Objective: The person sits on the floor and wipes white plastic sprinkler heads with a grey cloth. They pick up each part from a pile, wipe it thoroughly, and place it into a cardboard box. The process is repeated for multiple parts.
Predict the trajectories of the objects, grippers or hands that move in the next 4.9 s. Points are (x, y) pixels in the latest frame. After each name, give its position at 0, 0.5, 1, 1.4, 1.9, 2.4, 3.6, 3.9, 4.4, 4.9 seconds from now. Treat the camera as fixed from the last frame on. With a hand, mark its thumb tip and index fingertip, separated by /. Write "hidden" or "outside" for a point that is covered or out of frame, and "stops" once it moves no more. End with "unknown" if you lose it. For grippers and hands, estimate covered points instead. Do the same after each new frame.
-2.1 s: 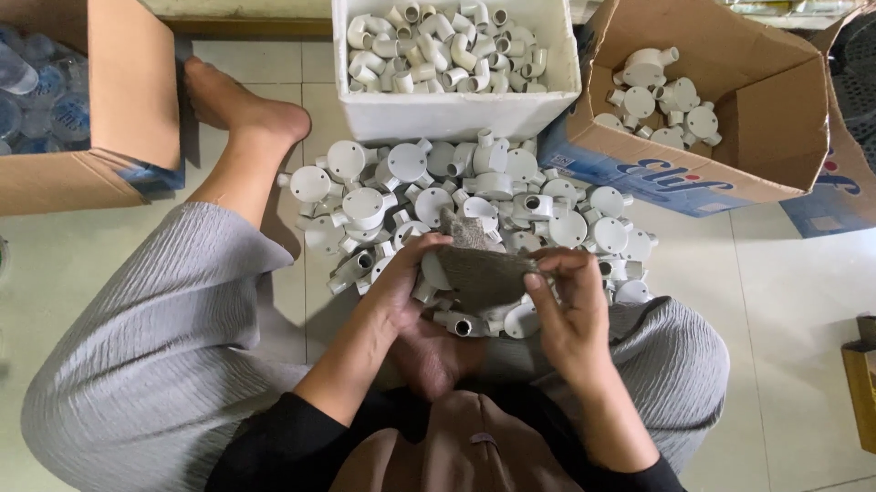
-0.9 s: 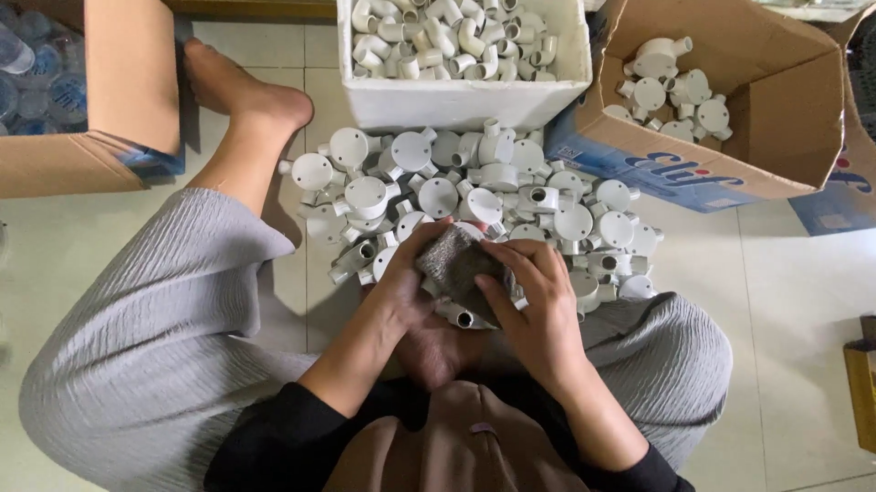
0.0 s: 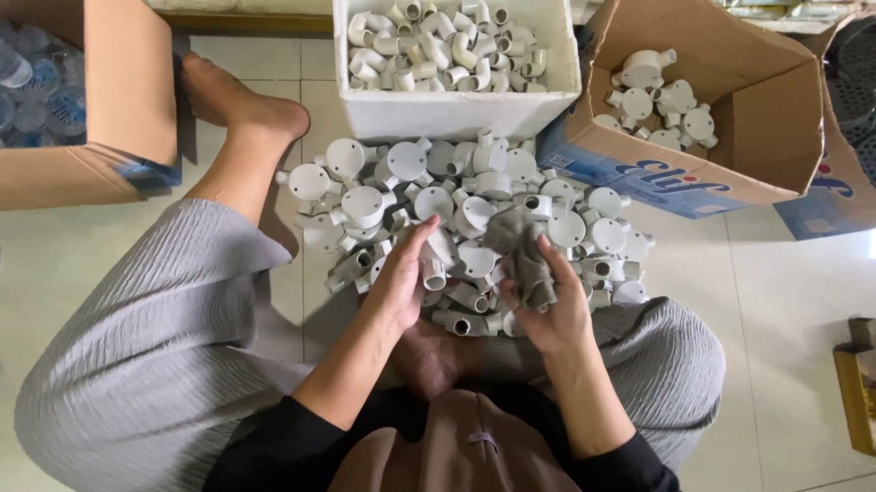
grey cloth: (524, 253) (455, 241) (489, 275) (469, 254) (461, 264) (445, 248) (482, 245) (516, 274) (475, 325) (521, 285)
white round plastic sprinkler head: (437, 256) (446, 265) (456, 244) (454, 258) (436, 237) (456, 239) (483, 299) (451, 260) (447, 263) (471, 242)
left hand: (432, 216)/(436, 230) (444, 203)/(487, 227) (427, 201)/(466, 211) (448, 221)/(472, 231) (385, 200)/(442, 200) (405, 196)/(477, 221) (484, 255)/(489, 259) (428, 246)/(429, 214) (400, 256)/(418, 237) (491, 227)/(439, 213)
right hand: (537, 236)/(520, 243) (465, 265)/(451, 217) (498, 272)/(492, 244) (498, 254)/(499, 217) (443, 311)/(449, 276) (435, 310)/(418, 280) (514, 263)/(488, 256) (546, 249)/(521, 227) (478, 267)/(463, 287) (494, 279)/(510, 258)

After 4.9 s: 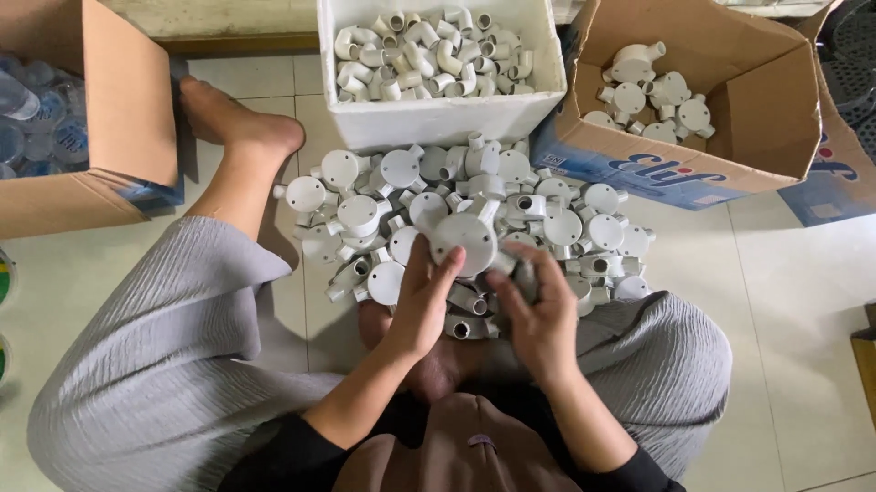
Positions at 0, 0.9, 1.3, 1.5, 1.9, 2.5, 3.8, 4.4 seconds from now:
grey cloth: (517, 284) (461, 287) (467, 238) (483, 285) (502, 255) (509, 278) (517, 286) (535, 250)
white round plastic sprinkler head: (464, 243) (431, 244) (461, 284) (446, 259) (433, 237) (439, 241) (468, 241) (518, 262)
left hand: (480, 228)/(433, 216) (400, 214)/(435, 222) (441, 235)/(455, 259) (443, 235)/(441, 248) (445, 223)/(422, 223) (418, 218)/(429, 224) (429, 227)/(456, 225) (505, 299)/(505, 263)
right hand: (490, 279)/(505, 258) (472, 320)/(457, 299) (458, 305)/(472, 241) (460, 282)/(459, 275) (508, 274)/(504, 251) (538, 270)/(520, 240) (522, 268)/(527, 238) (558, 214)/(553, 214)

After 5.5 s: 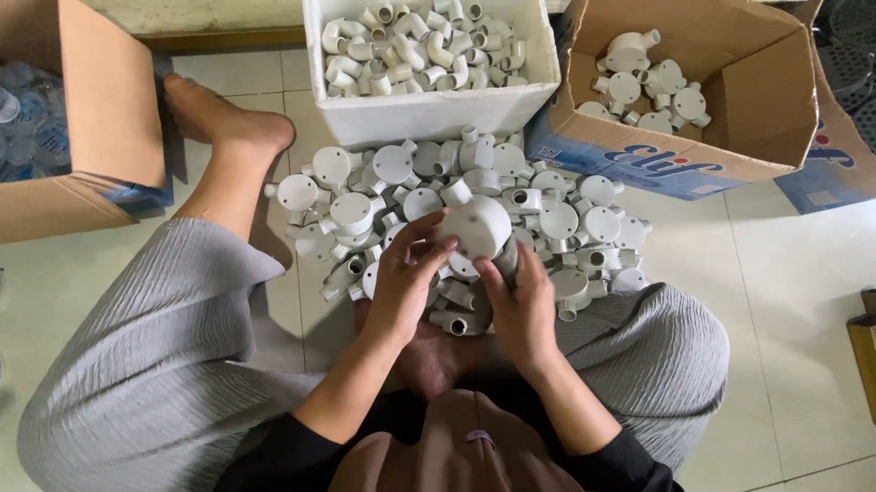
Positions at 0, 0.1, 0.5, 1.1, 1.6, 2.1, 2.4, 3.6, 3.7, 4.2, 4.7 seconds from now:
grey cloth: (504, 267) (482, 265) (499, 281) (484, 275) (545, 246) (608, 230) (608, 275) (537, 164) (508, 176) (583, 213) (514, 176)
white round plastic sprinkler head: (475, 225) (451, 244) (434, 251) (446, 265) (507, 219) (619, 51) stops
white round plastic sprinkler head: (350, 213) (350, 213) (350, 213) (350, 213) (350, 213) (350, 213) (349, 214) (516, 199) (494, 196) (513, 182) (508, 193)
left hand: (456, 240)/(444, 215) (455, 238)/(450, 229) (419, 250)/(420, 220) (429, 241)/(423, 253) (425, 224)/(438, 235) (427, 236)/(407, 223) (385, 230)/(349, 195) (523, 158)/(548, 182) (504, 128)/(538, 151) (484, 165)/(492, 166) (513, 142)/(526, 150)
right hand: (476, 263)/(500, 238) (462, 276)/(489, 237) (464, 282)/(480, 267) (453, 279)/(485, 281) (519, 232)/(519, 234) (614, 216)/(598, 191) (622, 260)/(599, 243) (530, 204)/(548, 146) (494, 233)/(502, 174) (615, 211)/(593, 176) (507, 236)/(514, 173)

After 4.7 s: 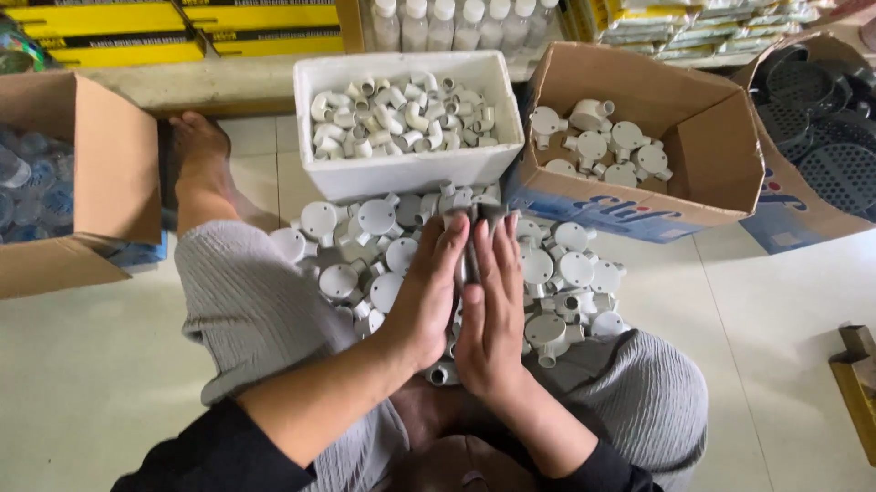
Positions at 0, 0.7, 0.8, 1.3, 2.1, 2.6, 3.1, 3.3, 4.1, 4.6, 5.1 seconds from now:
grey cloth: (479, 232) (506, 216) (515, 208) (485, 317) (562, 293) (504, 232) (494, 254) (474, 288) (514, 286) (494, 320) (534, 310)
white round plastic sprinkler head: (464, 253) (500, 270) (493, 260) (495, 260) (498, 249) (483, 260) (490, 264) (487, 254) (507, 293) (522, 278) (529, 254)
left hand: (471, 206)/(490, 208) (498, 256)/(515, 247) (482, 248)/(505, 242) (450, 228)/(487, 223) (489, 241)/(484, 242) (489, 210)/(476, 201) (488, 216)/(476, 219) (440, 209)/(455, 213) (494, 302)/(504, 268) (517, 298)/(507, 252) (507, 304)/(489, 261)
right hand: (475, 287)/(480, 229) (526, 259)/(513, 206) (505, 281)/(511, 212) (505, 295)/(503, 254) (579, 262)/(582, 249) (480, 277)/(499, 217) (465, 299)/(488, 240) (470, 334)/(449, 309) (537, 258)/(499, 233) (539, 282)/(501, 253) (563, 277)/(575, 257)

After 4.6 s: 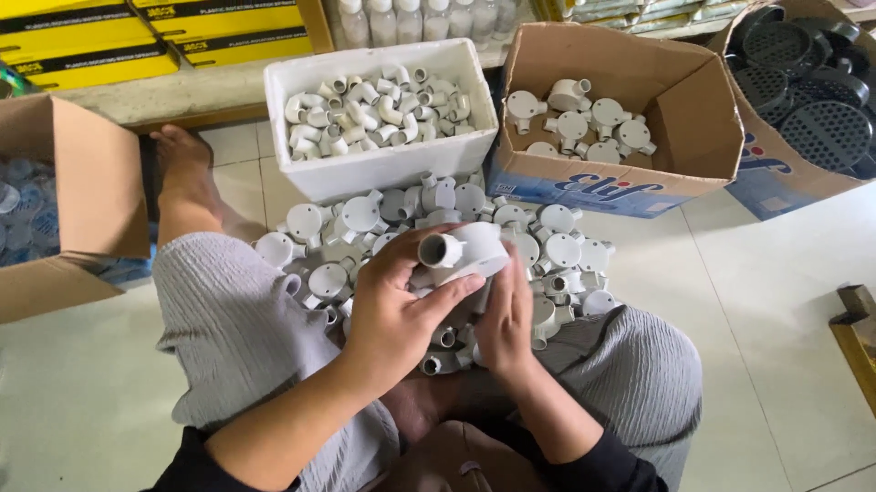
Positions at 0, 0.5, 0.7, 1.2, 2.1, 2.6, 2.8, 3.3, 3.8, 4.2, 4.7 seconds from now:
grey cloth: (468, 303) (508, 290) (504, 283) (531, 291) (491, 251) (547, 344) (565, 313) (486, 290) (518, 262) (483, 289) (508, 297)
white round plastic sprinkler head: (465, 253) (481, 231) (453, 242) (464, 261) (463, 261) (486, 296) (477, 265) (460, 274) (462, 261) (455, 272) (449, 252)
left hand: (478, 278)/(466, 232) (473, 285)/(456, 245) (469, 258)/(453, 242) (478, 288)/(461, 251) (473, 283)/(459, 253) (456, 309)/(491, 282) (460, 282)/(472, 240) (476, 299)/(455, 268) (437, 293)/(438, 256) (445, 291)/(467, 263) (452, 282)/(431, 252)
right hand: (509, 261)/(472, 236) (534, 255)/(545, 235) (479, 284)/(504, 269) (556, 230)/(520, 230) (498, 274)/(483, 223) (512, 259)/(484, 303) (550, 243)/(551, 308) (473, 272)/(481, 243) (545, 262)/(522, 222) (487, 248)/(474, 252) (480, 283)/(483, 251)

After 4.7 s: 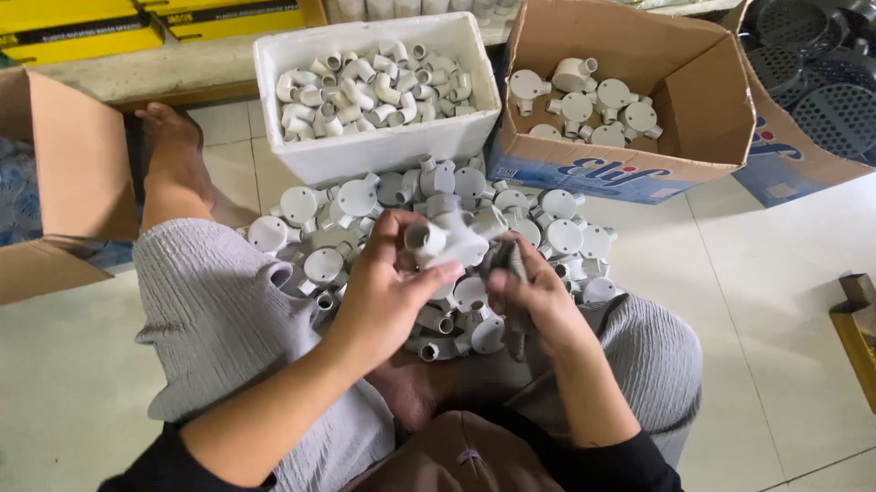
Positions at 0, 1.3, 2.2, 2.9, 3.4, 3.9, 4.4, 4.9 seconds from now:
grey cloth: (512, 287) (511, 275) (462, 254) (520, 265) (515, 263) (529, 257) (450, 244) (489, 245)
white round plastic sprinkler head: (452, 241) (569, 84) stops
white round plastic sprinkler head: (489, 336) (473, 327) (447, 236) (464, 285) (481, 303) (473, 271) (444, 247) (461, 251)
left hand: (455, 272)/(433, 240) (515, 301)/(506, 291) (408, 195)/(446, 205) (474, 271)/(473, 258) (506, 278)/(515, 271) (462, 212)/(454, 224) (405, 217)/(447, 218) (434, 209)/(484, 218)
right hand: (483, 272)/(486, 240) (476, 304)/(465, 267) (450, 306)/(438, 270) (532, 255)/(534, 196) (516, 247)/(534, 219) (536, 245)/(519, 217) (428, 309)/(426, 244) (509, 293)/(509, 235)

